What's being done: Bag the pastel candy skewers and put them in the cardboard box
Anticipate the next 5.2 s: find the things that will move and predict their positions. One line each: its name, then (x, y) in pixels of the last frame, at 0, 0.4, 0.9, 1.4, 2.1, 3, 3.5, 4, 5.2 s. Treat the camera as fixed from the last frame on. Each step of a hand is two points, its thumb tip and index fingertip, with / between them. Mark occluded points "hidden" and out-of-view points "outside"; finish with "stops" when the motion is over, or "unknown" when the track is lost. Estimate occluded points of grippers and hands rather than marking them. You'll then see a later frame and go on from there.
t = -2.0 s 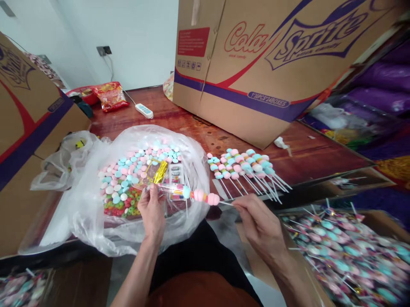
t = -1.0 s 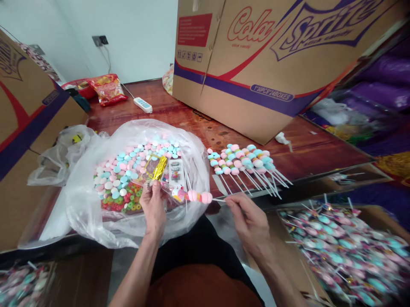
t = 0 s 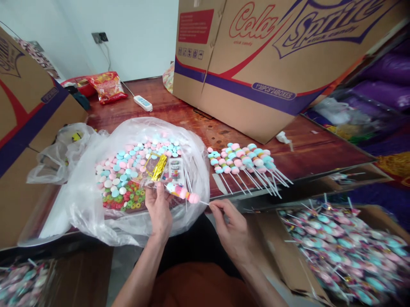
pastel candy skewer: (184, 194) (179, 193) (178, 193) (176, 194) (177, 195) (179, 190) (178, 190) (171, 184) (120, 191)
clear printed candy bag: (167, 187) (167, 183) (168, 182) (168, 183) (170, 184) (173, 184) (176, 188) (171, 184) (119, 188)
left hand: (161, 182)/(161, 180) (168, 182)/(171, 183) (168, 182)/(173, 183) (168, 182)/(170, 183) (175, 184)/(176, 186) (181, 188)/(184, 190) (176, 183)/(180, 185) (180, 190)/(181, 188) (125, 200)/(128, 205)
right hand: (214, 206)/(209, 210) (200, 211)/(195, 216) (192, 210)/(189, 218) (194, 217)/(186, 221) (191, 215)/(183, 210) (190, 207)/(183, 203) (189, 207)/(184, 210) (190, 212)/(193, 225) (153, 177)/(154, 179)

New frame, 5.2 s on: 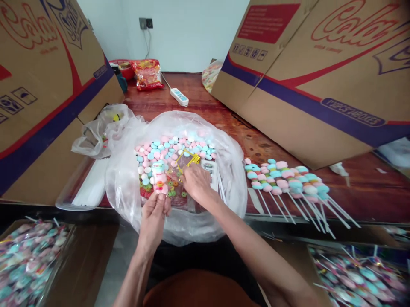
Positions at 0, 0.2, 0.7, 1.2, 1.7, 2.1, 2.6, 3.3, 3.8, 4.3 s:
pastel candy skewer: (160, 181) (159, 180) (169, 177) (199, 179) (206, 184) (210, 183) (215, 184) (252, 206) (339, 247) outside
clear printed candy bag: (160, 177) (158, 177) (169, 175) (200, 176) (207, 182) (211, 181) (216, 181) (252, 206) (339, 244) outside
gold twist tie: hidden hidden (184, 170) (188, 192) (202, 205) (203, 200) (213, 201) (247, 212) (343, 274) hidden
left hand: (165, 193)/(165, 198) (164, 191)/(163, 196) (169, 190)/(167, 189) (196, 197)/(192, 197) (209, 204)/(199, 206) (208, 199)/(203, 202) (218, 201)/(208, 203) (245, 208)/(240, 215) unknown
right hand: (186, 174)/(185, 175) (187, 174)/(185, 174) (190, 177)/(188, 176) (198, 196)/(196, 201) (209, 201)/(207, 208) (210, 200)/(210, 205) (223, 210)/(212, 203) (267, 218)/(256, 221) (373, 295)/(342, 290) outside

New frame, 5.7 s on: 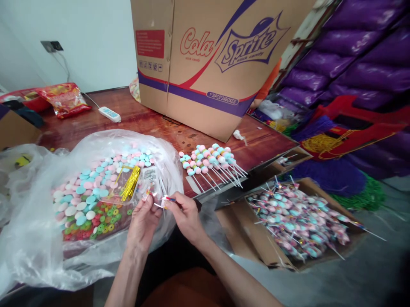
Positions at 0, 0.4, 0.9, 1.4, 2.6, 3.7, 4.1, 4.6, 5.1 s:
pastel candy skewer: hidden hidden hidden (192, 172) (169, 202) (142, 195) (122, 200) (76, 214) (89, 209)
clear printed candy bag: (154, 201) (162, 197) (154, 191) (147, 193) (151, 197) (141, 195) (120, 199) (74, 211) (87, 206)
left hand: (154, 197)/(152, 198) (160, 195)/(156, 198) (148, 187)/(145, 191) (138, 187)/(139, 192) (147, 193)/(151, 196) (149, 198)/(155, 198) (130, 206)/(136, 203) (89, 224)/(88, 235) (95, 220)/(98, 227)
right hand: (167, 200)/(172, 211) (177, 195)/(181, 212) (217, 163)/(218, 164) (212, 183)/(209, 187) (195, 206)/(194, 215) (164, 219)/(168, 230) (140, 219)/(138, 220) (123, 191)/(124, 197) (124, 182)/(126, 188)

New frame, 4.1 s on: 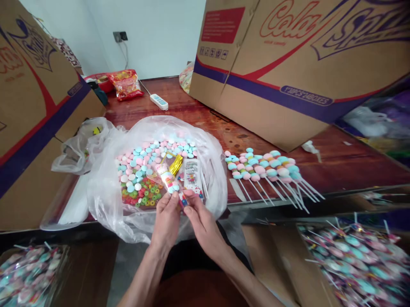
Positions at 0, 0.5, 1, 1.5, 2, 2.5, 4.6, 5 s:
pastel candy skewer: (170, 182) (133, 182) (142, 181) (138, 177) (165, 173) (179, 182) outside hidden
clear printed candy bag: (169, 181) (133, 180) (141, 179) (137, 175) (165, 171) (180, 180) outside hidden
gold twist tie: hidden hidden hidden (161, 161) (160, 189) (175, 202) hidden hidden
left hand: (180, 191)/(183, 189) (143, 194)/(140, 203) (147, 193)/(146, 199) (143, 188)/(142, 194) (166, 192)/(162, 198) (174, 201)/(170, 206) unknown
right hand: (185, 206)/(181, 205) (167, 174)/(166, 180) (168, 166)/(168, 172) (169, 164)/(165, 166) (172, 190)/(170, 195) (179, 198)/(180, 203) outside (324, 241)/(318, 238)

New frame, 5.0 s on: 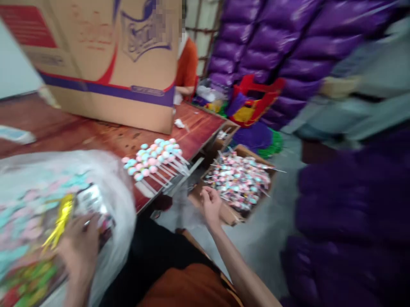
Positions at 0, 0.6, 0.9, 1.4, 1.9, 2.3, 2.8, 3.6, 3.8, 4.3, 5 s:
pastel candy skewer: hidden hidden hidden hidden hidden hidden hidden (169, 152) (169, 152) (108, 216) (107, 225)
clear printed candy bag: hidden (87, 228) (86, 235) (93, 228) (88, 226) (88, 227) (88, 223) (83, 226) (81, 230) (67, 231) (74, 233)
left hand: (100, 216)/(98, 218) (82, 239)/(92, 234) (81, 233)/(84, 240) (81, 232)/(79, 244) (75, 223)/(76, 226) (80, 224)/(78, 229) (81, 224)/(77, 227) (71, 223)/(71, 227) (66, 224)/(68, 228) (60, 226)/(61, 230) (58, 230)/(68, 229)
right hand: (204, 188)/(203, 188) (98, 224)/(111, 230) (96, 228)/(115, 235) (117, 213)/(129, 228) (160, 165)/(160, 168) (163, 162)/(164, 162) (170, 161)/(173, 162) (176, 158)/(176, 157) (177, 156)/(178, 157) (142, 212)/(138, 217) (134, 223)/(129, 227)

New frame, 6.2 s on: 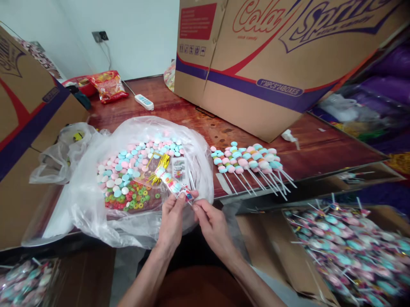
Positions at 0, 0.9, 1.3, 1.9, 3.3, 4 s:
pastel candy skewer: (172, 183) (134, 187) (132, 181) (163, 175) (182, 180) (179, 177)
clear printed candy bag: (171, 182) (134, 184) (132, 178) (163, 173) (183, 178) (179, 174)
gold twist tie: hidden hidden (152, 159) (155, 190) (177, 194) hidden
left hand: (187, 193)/(193, 193) (136, 199)/(136, 205) (135, 193)/(137, 196) (160, 195)/(158, 193) (179, 194)/(177, 191) (176, 189)/(178, 188)
right hand: (194, 206)/(192, 213) (156, 167)/(156, 171) (158, 161)/(156, 164) (162, 190)/(167, 196) (178, 192)/(182, 195) (182, 195)/(180, 198)

